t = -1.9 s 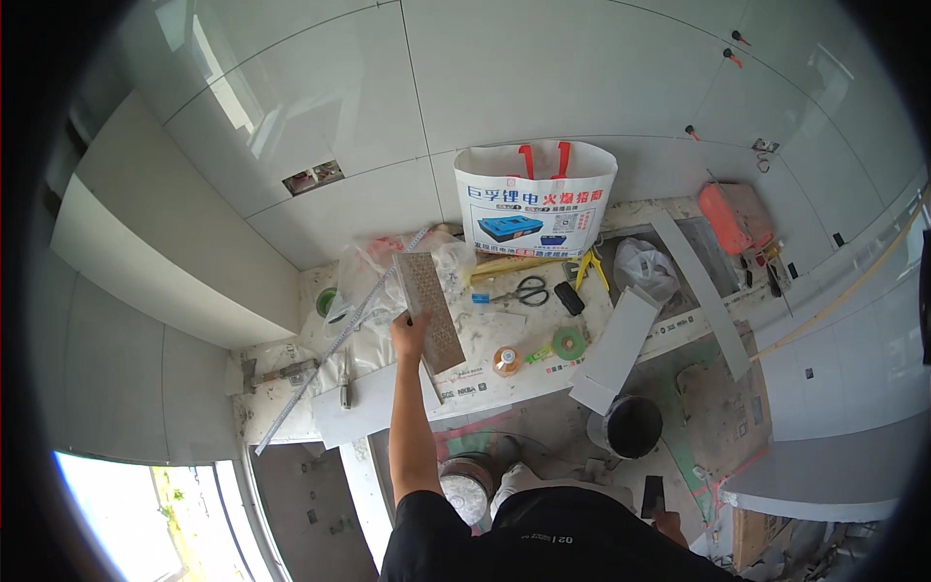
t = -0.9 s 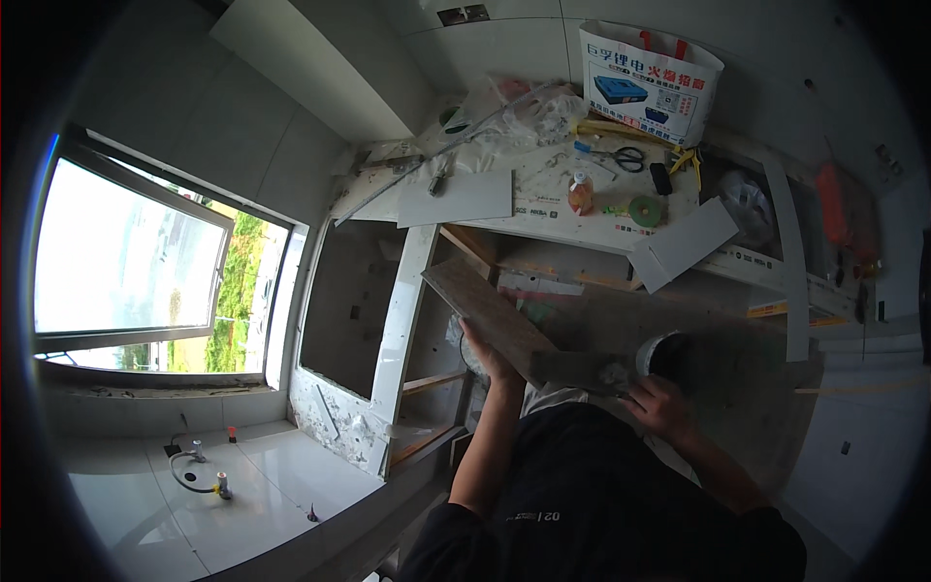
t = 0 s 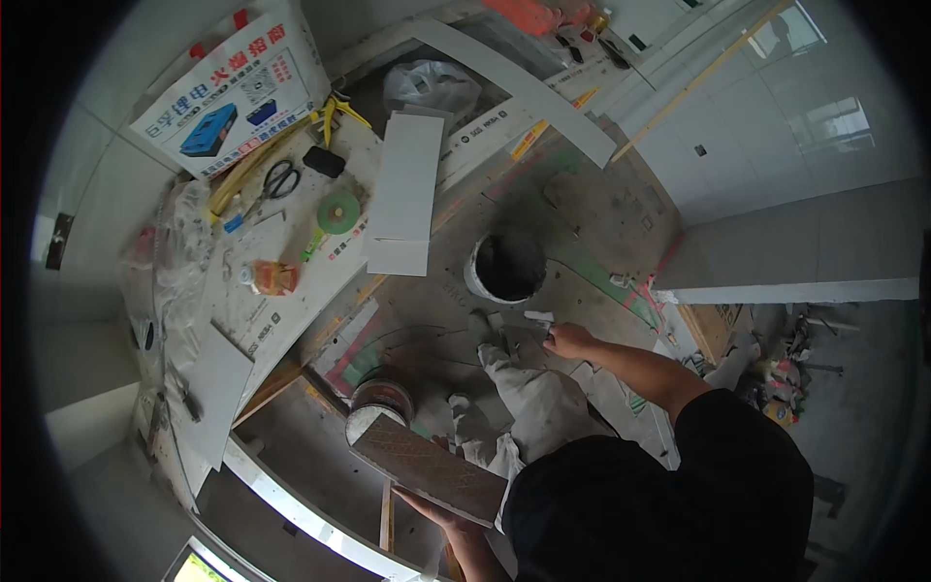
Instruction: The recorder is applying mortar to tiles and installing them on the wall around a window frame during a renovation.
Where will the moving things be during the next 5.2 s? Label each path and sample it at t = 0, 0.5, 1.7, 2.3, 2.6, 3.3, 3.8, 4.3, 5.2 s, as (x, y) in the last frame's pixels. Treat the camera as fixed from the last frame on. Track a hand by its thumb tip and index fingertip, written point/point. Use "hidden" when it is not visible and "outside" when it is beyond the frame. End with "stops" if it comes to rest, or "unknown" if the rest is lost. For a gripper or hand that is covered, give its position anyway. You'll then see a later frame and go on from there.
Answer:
rectangular tile with textured back: (429, 470) (460, 395) (470, 384) (462, 392) (466, 408) (468, 414) (463, 406) (469, 407) (460, 341)
metal trowel with wooden handle: (521, 322) (528, 239) (487, 288) (516, 281) (537, 284) (501, 245) (501, 274) (501, 241) (513, 259)
left hand: (394, 488)/(410, 443) (426, 396)/(446, 375) (438, 369)/(462, 367) (434, 378)/(461, 377) (431, 403)/(460, 393) (432, 413)/(455, 402) (428, 401)/(453, 391) (440, 399)/(464, 390) (438, 337)/(463, 332)
right hand: (544, 343)/(556, 340) (549, 255)/(549, 256) (492, 285)/(499, 289) (532, 281)/(522, 289) (540, 286)/(541, 293) (490, 271)/(489, 271) (514, 299)/(511, 292) (516, 261)/(517, 263) (530, 284)/(536, 284)

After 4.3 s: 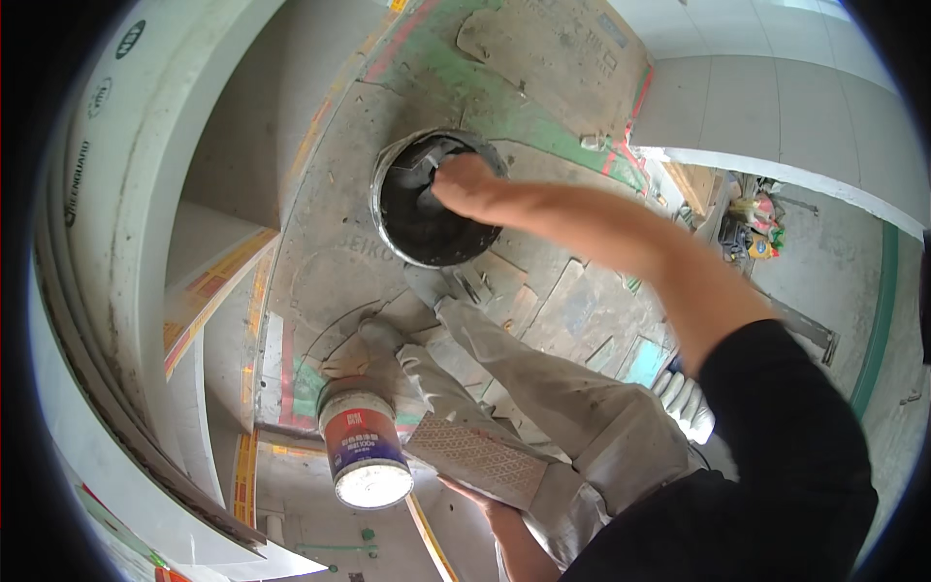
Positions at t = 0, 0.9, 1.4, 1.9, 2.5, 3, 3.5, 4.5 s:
rectangular tile with textured back: (477, 463) (432, 427) (430, 388) (397, 311) (426, 291) (430, 383) (478, 399) outside
metal trowel with wooden handle: (420, 173) (453, 197) (431, 222) (520, 236) (518, 259) (497, 300) (496, 299) hidden
left hand: (438, 476)/(457, 432) (398, 451)/(427, 397) (387, 410)/(405, 358) (352, 324)/(385, 278) (370, 295)/(421, 253) (377, 390)/(418, 347) (416, 406)/(482, 346) outside
right hand: (459, 200)/(461, 201) (497, 234)/(504, 228) (435, 250)/(448, 253) (538, 316)/(525, 310) (521, 321)/(526, 314) (521, 322)/(525, 312) (527, 313)/(541, 331) unknown

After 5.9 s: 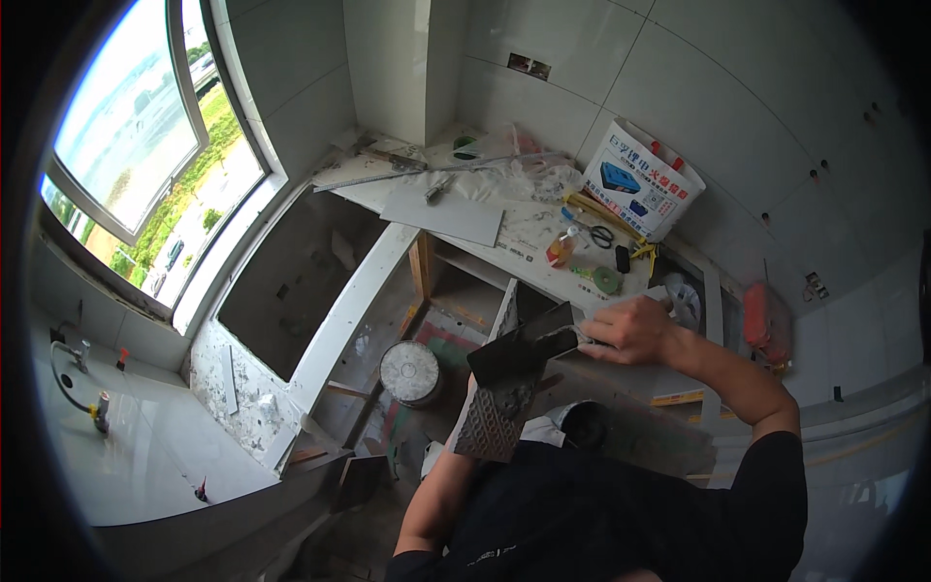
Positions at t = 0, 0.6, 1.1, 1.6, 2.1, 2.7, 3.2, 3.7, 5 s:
rectangular tile with textured back: (505, 378) (448, 351) (411, 345) (416, 355) (422, 353) (431, 337) (431, 339) (403, 315) (415, 346)
metal trowel with wooden handle: (531, 346) (472, 343) (454, 393) (478, 308) (448, 383) (451, 355) (417, 407) (474, 381) (462, 279)
left hand: (484, 339)/(528, 323) (409, 338)/(456, 318) (392, 324)/(440, 309) (387, 329)/(432, 311) (389, 330)/(424, 307) (392, 316)/(424, 300) (395, 322)/(420, 305) (368, 290)/(390, 262) (378, 324)/(412, 287)
right hand: (588, 349)/(597, 331) (517, 376)/(519, 396) (497, 417)/(511, 407) (522, 317)/(532, 345) (485, 365)/(505, 389) (496, 348)/(510, 372) (468, 400)/(486, 419) (525, 390)/(532, 405) (499, 284)/(515, 303)

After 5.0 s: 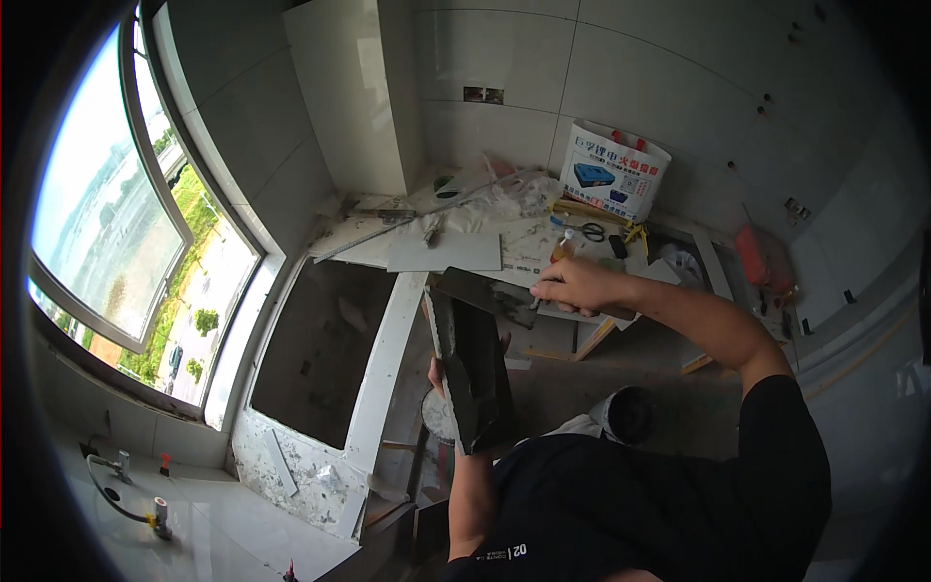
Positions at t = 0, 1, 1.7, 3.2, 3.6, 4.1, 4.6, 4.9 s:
rectangular tile with textured back: (471, 371) (491, 368) (474, 369) (482, 354) (502, 331) (523, 358) (492, 373) (495, 366)
metal trowel with wooden handle: (498, 298) (536, 338) (543, 331) (560, 392) (545, 410) (602, 369) (662, 417) hidden
left hand: (431, 360)/(453, 319) (455, 351)/(483, 326) (447, 355)/(462, 330) (456, 336)/(474, 312) (467, 311)/(485, 286) (494, 336)/(524, 316) (457, 359)/(484, 335) (461, 366)/(488, 331)
right hand: (533, 292)/(550, 305) (577, 342)/(590, 328) (584, 340)/(593, 355) (607, 384)/(609, 401) (592, 403)/(596, 419) (630, 380)/(633, 397) (659, 418)/(654, 421) (637, 300)/(636, 306)

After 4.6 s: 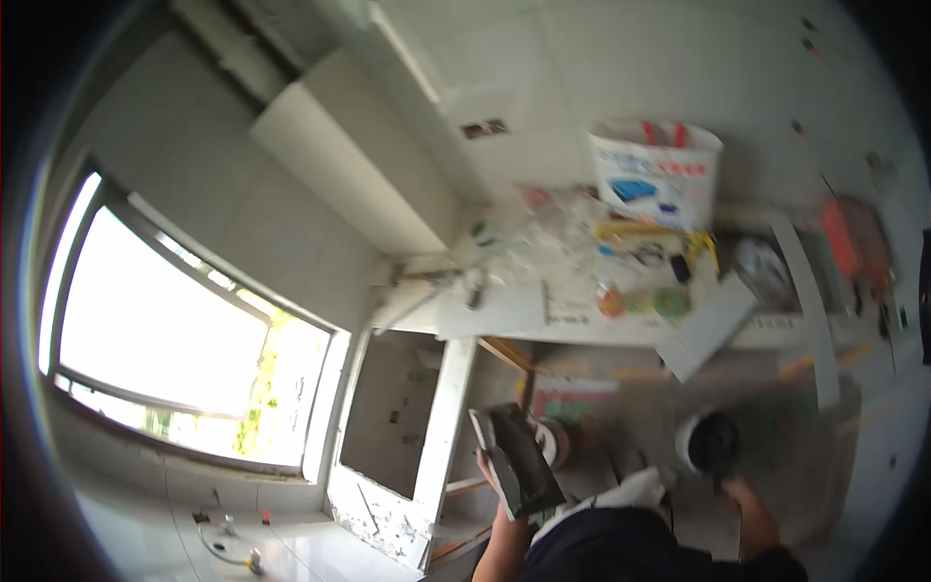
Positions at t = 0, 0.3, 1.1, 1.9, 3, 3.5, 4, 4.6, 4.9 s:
rectangular tile with textured back: (515, 460) (516, 455) (417, 476) (532, 460) (606, 464) (613, 471) (610, 460) (603, 442) (594, 446)
metal trowel with wooden handle: (722, 469) hidden hidden (654, 530) (708, 457) (679, 491) (696, 469) (646, 469) (703, 463)
left hand: (478, 449)/(511, 420) (482, 456)/(511, 421) (398, 491)/(419, 459) (495, 451)/(533, 422) (595, 445)/(612, 450) (604, 452)/(618, 460) (600, 448)/(614, 450) (594, 433)/(606, 428) (578, 436)/(600, 431)
right hand: (717, 471)/(712, 472) (702, 343)/(703, 347) (600, 403)/(607, 403) (648, 511)/(657, 520) (706, 484)/(705, 494) (674, 512)/(663, 527) (690, 491)/(693, 498) (627, 514)/(632, 513) (692, 492)/(697, 494)

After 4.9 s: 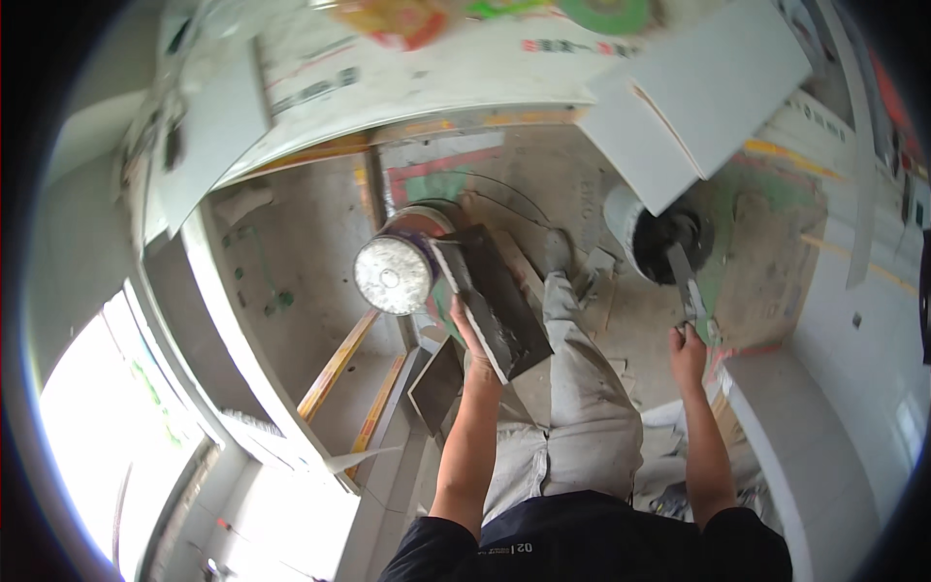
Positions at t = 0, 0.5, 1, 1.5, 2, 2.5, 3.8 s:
rectangular tile with textured back: (492, 303) (393, 439) (230, 491) (172, 458) (148, 513) hidden hidden
metal trowel with wooden handle: (689, 291) (666, 256) hidden hidden hidden hidden hidden
left hand: (455, 296)/(498, 263) (350, 431)/(393, 404) (230, 504)/(207, 466) (169, 468)/(160, 426) (149, 518)/(136, 493) unknown
right hand: (672, 330)/(679, 330) (638, 323)/(640, 319) (339, 291)/(346, 274) (116, 283)/(123, 266) unknown

